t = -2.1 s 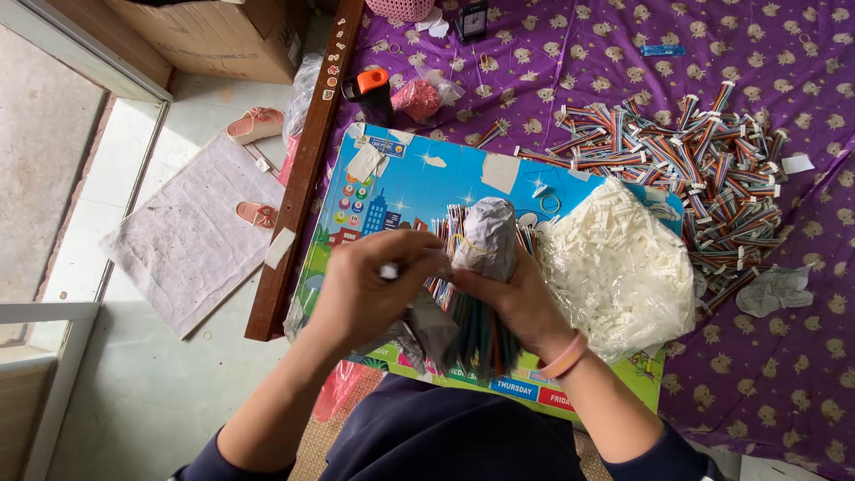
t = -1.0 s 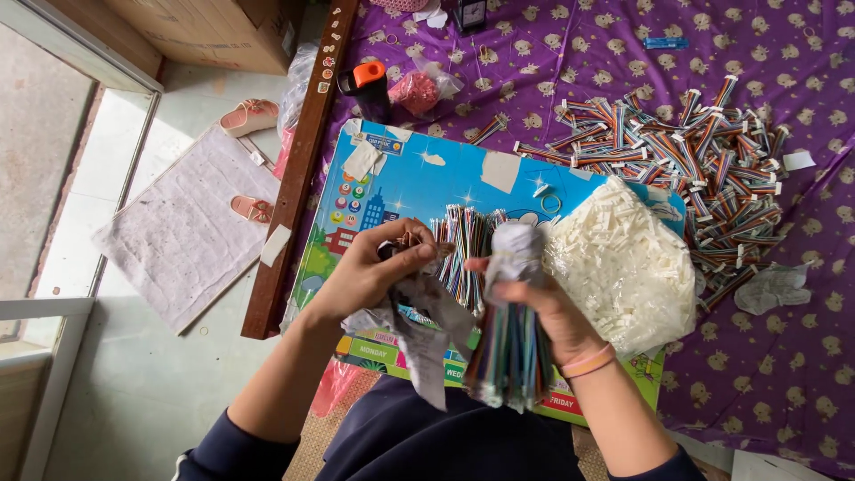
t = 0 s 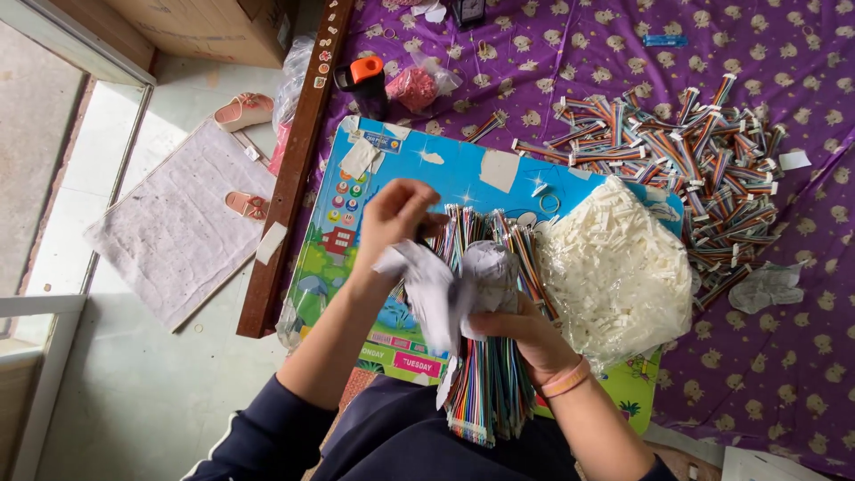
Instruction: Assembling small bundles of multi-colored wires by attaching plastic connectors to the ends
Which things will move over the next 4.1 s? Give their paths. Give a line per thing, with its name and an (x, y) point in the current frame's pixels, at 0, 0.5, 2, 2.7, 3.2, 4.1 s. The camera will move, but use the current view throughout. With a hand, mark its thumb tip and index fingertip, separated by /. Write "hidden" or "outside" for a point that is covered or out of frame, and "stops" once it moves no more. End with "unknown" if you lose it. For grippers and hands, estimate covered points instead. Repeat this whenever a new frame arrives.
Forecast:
large bundle of multi-colored wires: (488, 350) (468, 357) (501, 331) (531, 381) (505, 319) (457, 367)
crumpled grey paper wrapper: (425, 291) (368, 300) (461, 236) (404, 290) (420, 325) (395, 201)
crumpled grey paper wrapper: (488, 283) (452, 293) (503, 261) (497, 339) (505, 257) (445, 220)
left hand: (434, 190)/(432, 193) (449, 223)/(452, 218) (474, 270)/(482, 255) (407, 229)/(415, 234) (491, 302)/(481, 241) (385, 168)/(387, 164)
right hand: (469, 330)/(458, 303) (437, 348)/(422, 294) (469, 298)/(472, 270) (505, 401)/(480, 364) (509, 261)/(484, 256) (445, 377)/(393, 311)

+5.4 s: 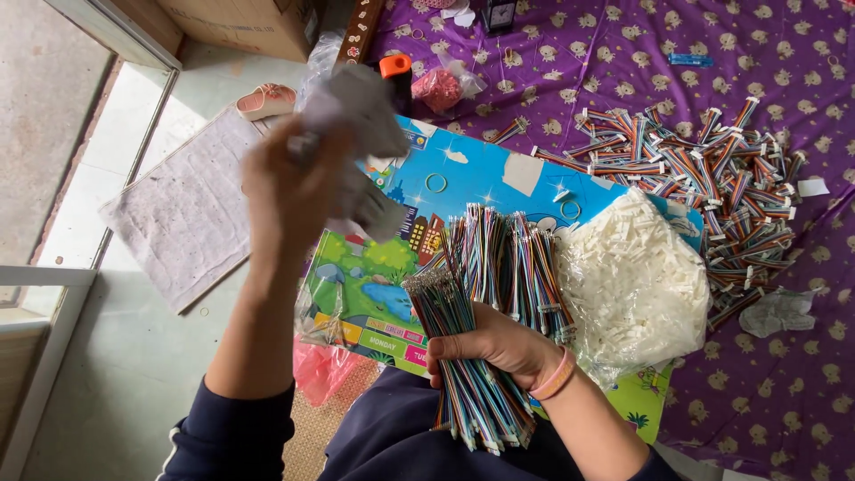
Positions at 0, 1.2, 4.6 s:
large bundle of multi-colored wires: (465, 358) (474, 335) (452, 237)
clear bag of white connectors: (631, 283) (631, 283) (618, 267)
left hand: (343, 125)/(339, 135) (461, 209)/(513, 261) (428, 239)/(413, 216)
right hand: (418, 351)/(426, 359) (484, 333)/(428, 301) (664, 286)/(692, 231)

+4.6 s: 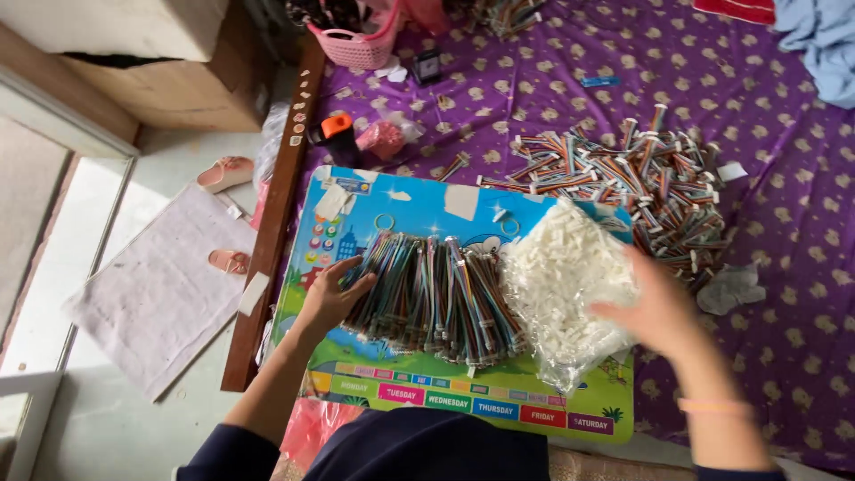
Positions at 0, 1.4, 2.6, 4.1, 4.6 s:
clear bag of white connectors: (569, 289) (603, 303) (628, 293) (580, 301) (580, 301)
handful of white plastic connectors: hidden hidden hidden (594, 291) (610, 302)
left hand: (374, 278)/(362, 257) (547, 229)/(585, 277) (536, 235)/(538, 240) (356, 309)/(354, 302) (338, 302)/(326, 283)
right hand: (607, 305)/(629, 250) (583, 289)/(586, 257) (648, 348)/(651, 324) (599, 256)/(579, 269) (628, 290)/(615, 275)

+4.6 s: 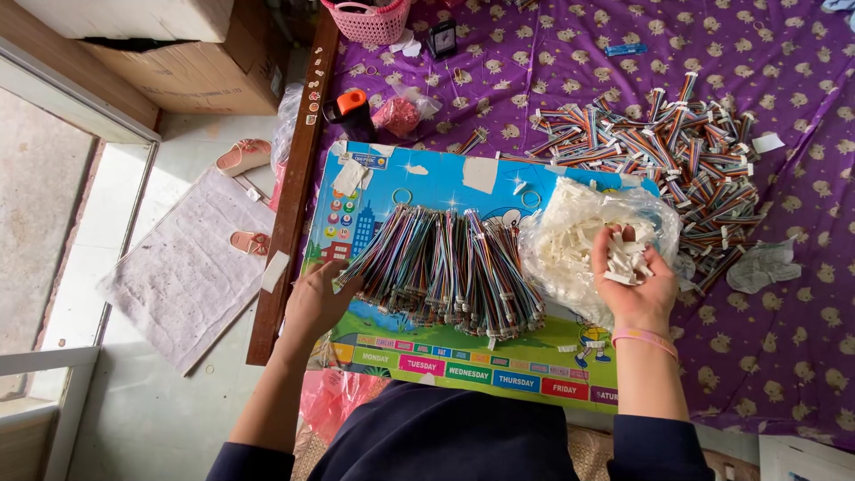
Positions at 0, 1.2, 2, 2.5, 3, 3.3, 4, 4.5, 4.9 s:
handful of white plastic connectors: (625, 258) (505, 321) (512, 338) (521, 304) (529, 314) (531, 315) (523, 320) (507, 318) (512, 312)
small strip of colored wires: hidden (483, 222) (439, 237) (459, 318) (446, 332) (447, 340) (440, 335) (426, 333) (433, 336)
left hand: (359, 283)/(345, 267) (464, 292)/(471, 264) (463, 249)/(461, 275) (494, 280)/(491, 296) (487, 291)/(486, 305) (483, 296)/(481, 310) (482, 291)/(482, 310) (475, 300)/(476, 308) (475, 314)/(479, 323)
right hand: (642, 244)/(628, 230) (477, 280)/(467, 290) (465, 312)/(471, 326) (486, 255)/(476, 265) (492, 269)/(485, 284) (498, 274)/(489, 284) (493, 273)/(486, 283) (484, 267)/(470, 270) (498, 285)/(483, 275)

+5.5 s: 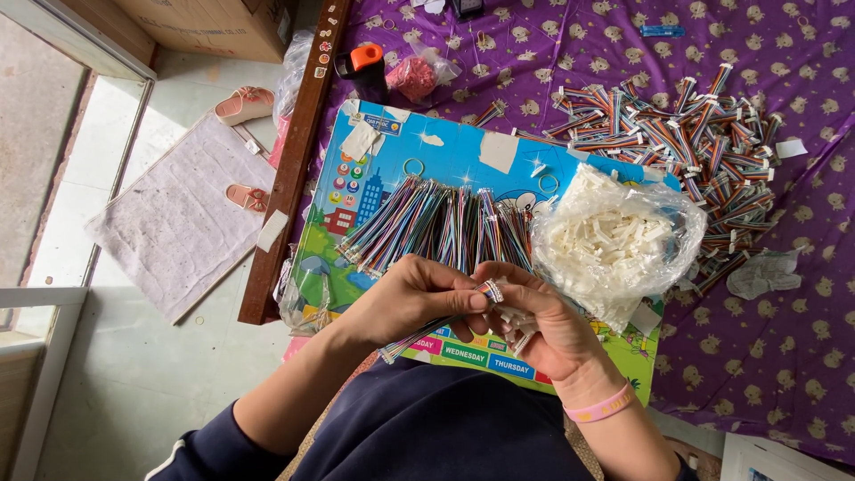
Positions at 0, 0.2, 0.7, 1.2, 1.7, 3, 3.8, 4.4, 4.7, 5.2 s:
handful of white plastic connectors: (518, 327) (515, 326) (512, 329) (635, 228) (545, 281) (561, 299) (546, 300) (541, 306) (533, 305) (527, 298)
small strip of colored wires: (438, 321) (435, 320) (441, 317) (456, 313) (473, 309) (437, 320) (442, 311) (438, 312) (461, 296) (459, 285)
left hand: (488, 305)/(489, 316) (484, 307)/(485, 317) (490, 302)/(490, 312) (492, 290)/(491, 302) (512, 301)/(511, 309) (490, 319)/(488, 323) (486, 315)/(481, 327) (474, 313)/(470, 333) (476, 306)/(468, 328) (466, 291)/(452, 313)
right hand: (496, 291)/(480, 273) (498, 291)/(484, 274) (496, 282)/(480, 268) (636, 204)/(640, 195) (515, 283)/(503, 272) (515, 311)/(504, 303) (503, 306)/(497, 303) (491, 311)/(489, 307) (484, 307)/(485, 301) (482, 295)/(480, 291)

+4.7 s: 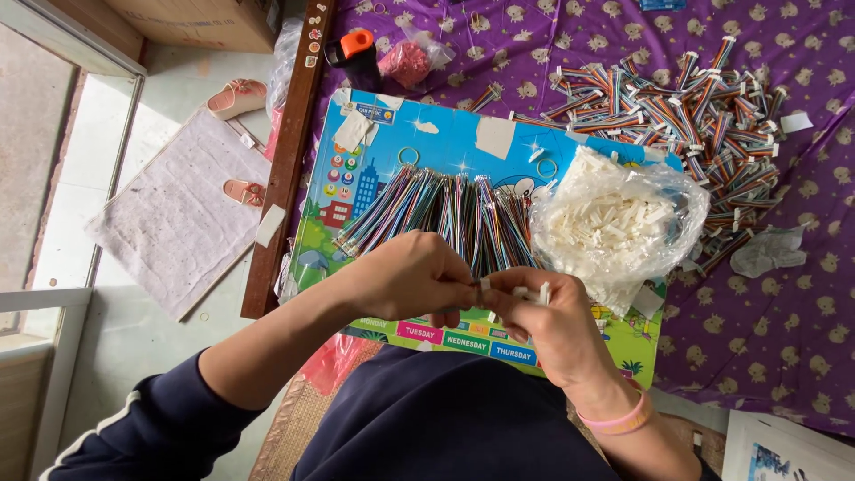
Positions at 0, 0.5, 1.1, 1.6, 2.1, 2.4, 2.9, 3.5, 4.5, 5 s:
handful of white plastic connectors: (533, 294) (527, 286) (529, 300) (494, 304) (477, 303) (484, 300) hidden hidden (539, 274) (526, 304)
small strip of colored wires: (448, 294) (446, 281) (351, 187) stops
small strip of colored wires: hidden hidden hidden hidden hidden (487, 200) (459, 207) (457, 302) (437, 290) (437, 320)
left hand: (474, 297)/(467, 319) (464, 282)/(451, 305) (359, 217)/(354, 217) (372, 224)/(358, 216) (384, 219)/(380, 221) (457, 278)/(458, 251) (478, 255)/(458, 290) (499, 242)/(494, 262) (483, 247)/(487, 258) (488, 300)/(490, 312)
right hand: (483, 298)/(484, 292) (481, 286)/(479, 281) (515, 260)/(492, 261) (471, 256)/(447, 275) (454, 264)/(435, 269) (460, 262)/(456, 278) (470, 297)/(472, 300) (509, 261)/(499, 272) (530, 246)/(502, 231) (506, 274)/(492, 260)

